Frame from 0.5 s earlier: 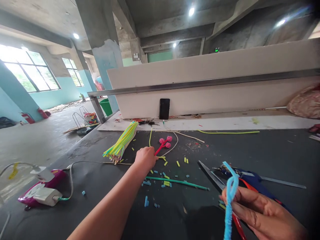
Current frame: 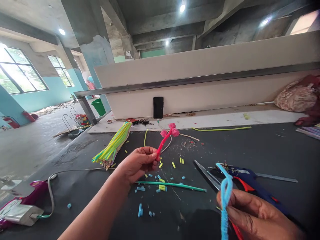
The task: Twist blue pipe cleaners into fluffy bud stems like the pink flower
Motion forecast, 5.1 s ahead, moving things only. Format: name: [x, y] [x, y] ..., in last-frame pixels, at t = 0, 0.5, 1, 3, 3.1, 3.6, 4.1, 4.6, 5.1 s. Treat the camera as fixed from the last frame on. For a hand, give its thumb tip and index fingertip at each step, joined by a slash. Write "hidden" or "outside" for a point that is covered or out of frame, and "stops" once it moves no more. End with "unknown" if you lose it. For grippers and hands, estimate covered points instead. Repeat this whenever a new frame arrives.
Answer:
blue pipe cleaner bud stem: hidden [223, 220] [223, 233] [218, 220] [217, 227] outside outside outside outside
pink pipe cleaner flower: [166, 139] [166, 135] [146, 146] [147, 125] [148, 133] [162, 149] stops
left hand: [161, 156]/[157, 157] [163, 163]/[161, 158] [180, 172]/[181, 170] [146, 150]/[143, 148] [148, 150]/[145, 149] [222, 217]/[214, 225] [214, 215]/[216, 226] [212, 218]/[206, 220] [213, 220]/[205, 221]

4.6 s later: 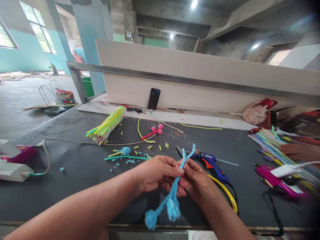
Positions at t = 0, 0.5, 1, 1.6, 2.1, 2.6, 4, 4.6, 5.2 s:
blue pipe cleaner bud stem: [174, 189] [173, 186] [171, 188] [169, 184] [172, 184] [168, 185] [159, 189] [172, 152] [171, 154]
left hand: [186, 171]/[182, 174] [186, 172]/[181, 175] [184, 174]/[180, 175] [183, 172]/[178, 172] [185, 170]/[181, 174] [183, 172]/[178, 174] [174, 183]/[175, 185] [176, 159]/[176, 162] [183, 162]/[176, 167]
right hand: [183, 165]/[181, 164] [184, 168]/[184, 171] [183, 167]/[185, 177] [181, 168]/[181, 177] [183, 168]/[184, 176] [182, 169]/[179, 174] [187, 179]/[182, 180] [201, 168]/[200, 171] [185, 174]/[183, 181]

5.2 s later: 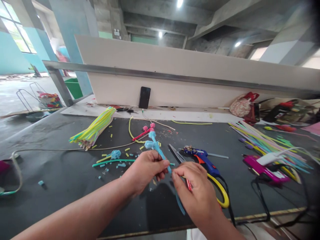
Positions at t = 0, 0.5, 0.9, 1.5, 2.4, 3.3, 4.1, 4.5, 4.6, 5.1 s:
blue pipe cleaner bud stem: [161, 154] [161, 155] [162, 155] [157, 148] [154, 145] [150, 161] [166, 188] [164, 185] [163, 185] [153, 197]
left hand: [173, 161]/[167, 167] [179, 171]/[174, 174] [176, 174]/[172, 173] [172, 162]/[167, 162] [166, 153]/[162, 155] [174, 168]/[172, 168] [181, 169]/[178, 177] [175, 165]/[171, 170] [175, 165]/[170, 170] [166, 176]/[169, 177]
right hand: [175, 173]/[174, 180] [171, 183]/[172, 190] [172, 177]/[172, 185] [171, 178]/[169, 176] [170, 174]/[171, 163] [179, 167]/[175, 165] [179, 164]/[179, 167] [177, 166]/[178, 170] [175, 168]/[178, 172] [177, 173]/[176, 182]

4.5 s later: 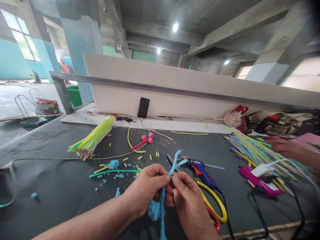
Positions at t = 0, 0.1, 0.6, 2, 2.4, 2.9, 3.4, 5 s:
blue pipe cleaner bud stem: [162, 197] [161, 197] [151, 210] [151, 200] [175, 203] [157, 199] [150, 190] [148, 185]
left hand: [173, 175]/[168, 181] [173, 176]/[168, 181] [164, 188]/[167, 189] [163, 186]/[166, 188] [167, 205]/[169, 217] [176, 183]/[175, 185] [164, 165]/[166, 169] [162, 160]/[162, 165]
right hand: [175, 177]/[175, 181] [173, 178]/[175, 183] [174, 185]/[173, 194] [172, 194]/[176, 202] [182, 192]/[184, 203] [174, 194]/[177, 199] [195, 200]/[190, 183] unknown

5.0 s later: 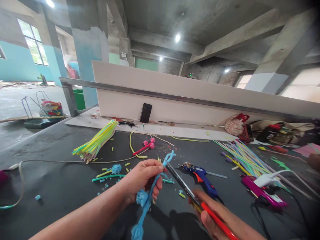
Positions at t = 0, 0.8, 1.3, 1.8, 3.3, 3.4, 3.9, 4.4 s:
blue pipe cleaner bud stem: [151, 191] [147, 200] [148, 197] [156, 212] [161, 162] [160, 163] [158, 166] [152, 166]
red and yellow handled scissors: hidden [185, 197] [181, 176] [183, 177] stops
left hand: [164, 166]/[165, 171] [165, 172]/[166, 178] [165, 172]/[167, 172] [173, 184]/[175, 188] [174, 178]/[173, 181] [174, 178]/[174, 182] [175, 180]/[174, 183] [174, 178]/[172, 181]

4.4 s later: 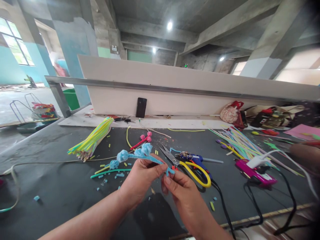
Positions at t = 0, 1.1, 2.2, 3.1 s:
blue pipe cleaner bud stem: [147, 157] [151, 159] [170, 196] [181, 208]
left hand: [168, 166]/[167, 169] [167, 168]/[164, 174] [163, 183]/[163, 189] [169, 186]/[165, 184]
right hand: [165, 177]/[165, 186] [164, 185]/[167, 200] [175, 195]/[176, 203] [170, 183]/[174, 202]

